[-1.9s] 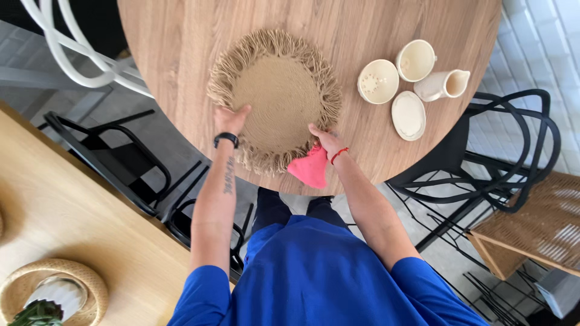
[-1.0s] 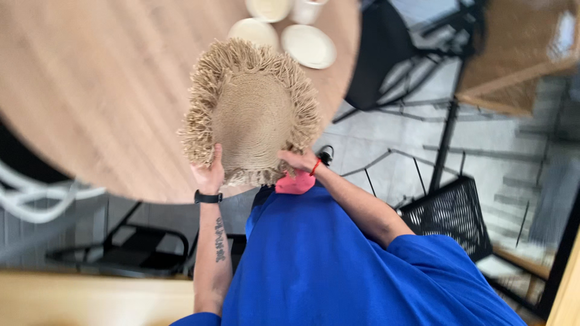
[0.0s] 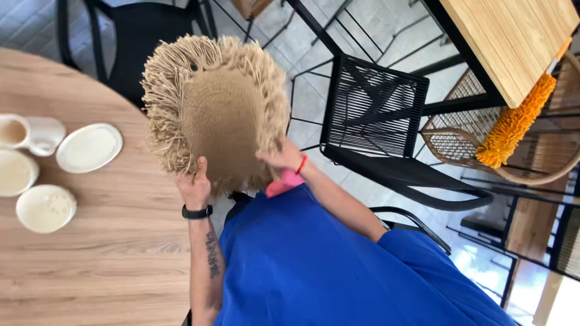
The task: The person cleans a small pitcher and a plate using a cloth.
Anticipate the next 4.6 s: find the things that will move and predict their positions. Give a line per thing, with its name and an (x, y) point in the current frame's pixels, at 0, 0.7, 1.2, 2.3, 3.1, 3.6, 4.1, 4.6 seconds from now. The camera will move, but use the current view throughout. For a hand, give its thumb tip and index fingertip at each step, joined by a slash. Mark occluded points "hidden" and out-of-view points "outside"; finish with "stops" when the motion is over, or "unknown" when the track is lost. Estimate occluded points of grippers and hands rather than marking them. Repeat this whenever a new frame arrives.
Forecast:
round fringed jute placemat: (220, 116) (304, 24) outside outside outside stops
pink cloth: (284, 184) (349, 108) (376, 76) (421, 22) outside outside outside (277, 7)
left hand: (200, 156)/(189, 147) (266, 72)/(260, 55) (279, 17)/(283, 6) outside outside outside outside (265, 14)/outside
right hand: (252, 154)/(263, 141) (340, 61)/(344, 48) (391, 0)/(391, 6) outside outside outside outside outside

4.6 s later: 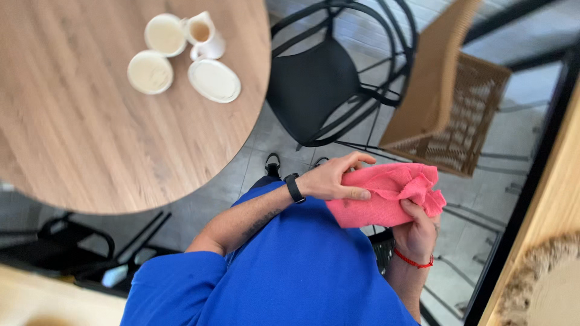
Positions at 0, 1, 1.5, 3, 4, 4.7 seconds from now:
pink cloth: (385, 195) (325, 145) (335, 152) (314, 130) (335, 113) (379, 182)
small white textured pitcher: (205, 37) (205, 37) (205, 37) (220, 33) (315, 110) (380, 163)
left hand: (370, 199)/(375, 163) (312, 141)/(297, 134) (327, 133)/(325, 120) (216, 46)/(208, 61) (308, 107)/(297, 124) (388, 175)/(353, 166)
right hand: (406, 198)/(416, 185) (338, 155)/(329, 130) (340, 140)/(329, 135) (318, 122)/(317, 127) (308, 142)/(334, 106) (368, 192)/(380, 183)

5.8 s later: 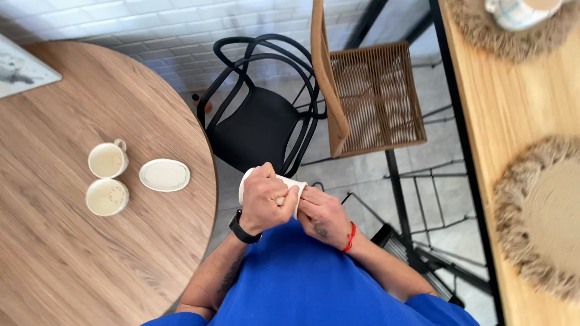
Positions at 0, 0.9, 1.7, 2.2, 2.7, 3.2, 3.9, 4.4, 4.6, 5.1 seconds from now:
small white textured pitcher: (271, 189) (274, 182) (282, 177) (282, 175) (281, 167) (277, 186) (270, 185) (260, 175) (257, 178) (245, 163)
left hand: (293, 183)/(273, 204) (295, 179)/(284, 195) (251, 159)/(264, 140) (283, 190)/(268, 147) (252, 149)/(265, 136) (275, 197)/(262, 163) (273, 194)/(259, 157) (289, 178)/(262, 201) (285, 186)/(266, 210) (264, 175)/(248, 198)
right hand: (293, 205)/(293, 203) (285, 212)/(292, 204) (292, 196)/(290, 194) (297, 214)/(288, 182) (293, 184)/(286, 178) (292, 219)/(281, 189) (289, 195)/(282, 190) (288, 200)/(290, 196) (287, 209)/(293, 205) (272, 202)/(273, 180)

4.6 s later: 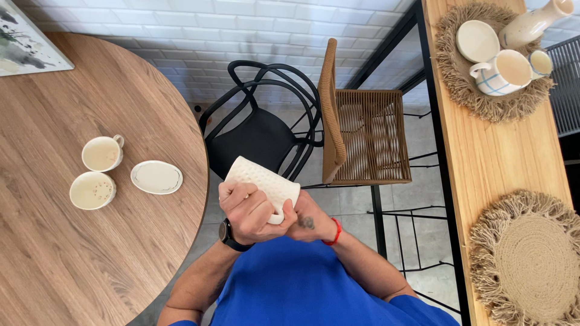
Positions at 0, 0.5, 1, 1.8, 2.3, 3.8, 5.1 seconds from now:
pink cloth: hidden (291, 201) (297, 164) (285, 156) (284, 171) (293, 158) (258, 190)
small white textured pitcher: (263, 186) (253, 170) (229, 155) (269, 150) (255, 161) (267, 186) (243, 156)
left hand: (288, 196)/(265, 218) (269, 184)/(248, 205) (186, 140)/(196, 166) (240, 169)/(256, 193) (219, 133)/(225, 158) (254, 166)/(246, 175) (240, 158)/(233, 171)
right hand: (280, 223)/(287, 220) (269, 213)/(273, 193) (306, 182)/(312, 189) (283, 167)/(303, 126) (280, 154)/(256, 139) (287, 145)/(282, 167) (270, 205)/(243, 180)

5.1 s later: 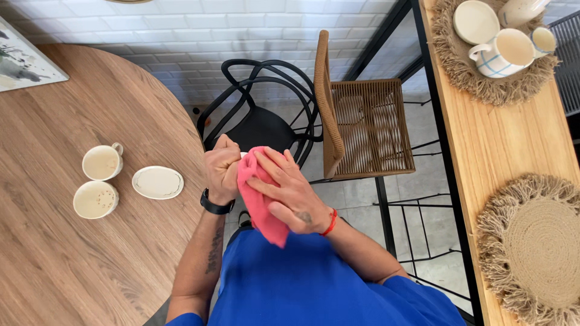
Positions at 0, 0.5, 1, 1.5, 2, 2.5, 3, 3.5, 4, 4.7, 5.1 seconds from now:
pink cloth: (260, 192) (284, 201) (289, 210) (285, 205) (286, 219) (291, 195) (292, 196) (299, 203) (293, 199) (306, 199) (303, 192)
small white textured pitcher: (244, 158) (233, 182) (253, 185) (251, 183) (231, 182) (255, 177) (250, 170) (253, 181) (251, 178) (261, 182) (264, 176)
left hand: (241, 159)/(236, 173) (274, 185)/(267, 199) (279, 206)/(268, 220) (275, 188)/(261, 211) (290, 175)/(277, 195) (287, 197)/(265, 215) (279, 201)/(257, 218) (259, 197)/(246, 227) (273, 200)/(249, 227) (278, 201)/(250, 222) (279, 195)/(254, 216)
right hand: (273, 206)/(244, 182) (263, 199)/(259, 179) (265, 185)/(270, 183) (269, 191)/(282, 192) (269, 196)/(268, 184) (269, 180)/(271, 172) (276, 168)/(272, 153) (288, 179)/(270, 162) (278, 175)/(269, 152) (288, 178)/(273, 144) (282, 176)/(276, 143)

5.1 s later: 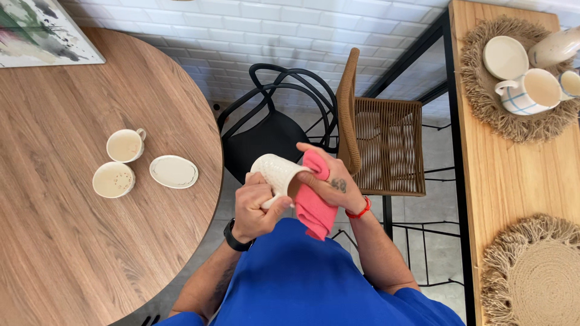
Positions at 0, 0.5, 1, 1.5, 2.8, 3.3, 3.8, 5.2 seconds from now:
pink cloth: (314, 197) (289, 179) (305, 170) (293, 164) (299, 171) (289, 172) (308, 192) (297, 200)
small white textured pitcher: (279, 177) (278, 156) (255, 154) (248, 157) (280, 167) (282, 193) (281, 206) (280, 200)
left hand: (292, 198)/(263, 214) (257, 172)/(273, 197) (220, 172)/(234, 192) (212, 171)/(227, 190) (254, 175)/(255, 201) (261, 158)/(257, 183) (275, 187)/(262, 196) (276, 157)/(268, 185)
right hand: (296, 179)/(294, 146) (276, 183)/(296, 139) (325, 140)/(316, 139) (305, 152)/(315, 144) (306, 176)/(296, 139) (311, 162)/(273, 166) (302, 166)/(272, 156) (320, 180)/(291, 182)

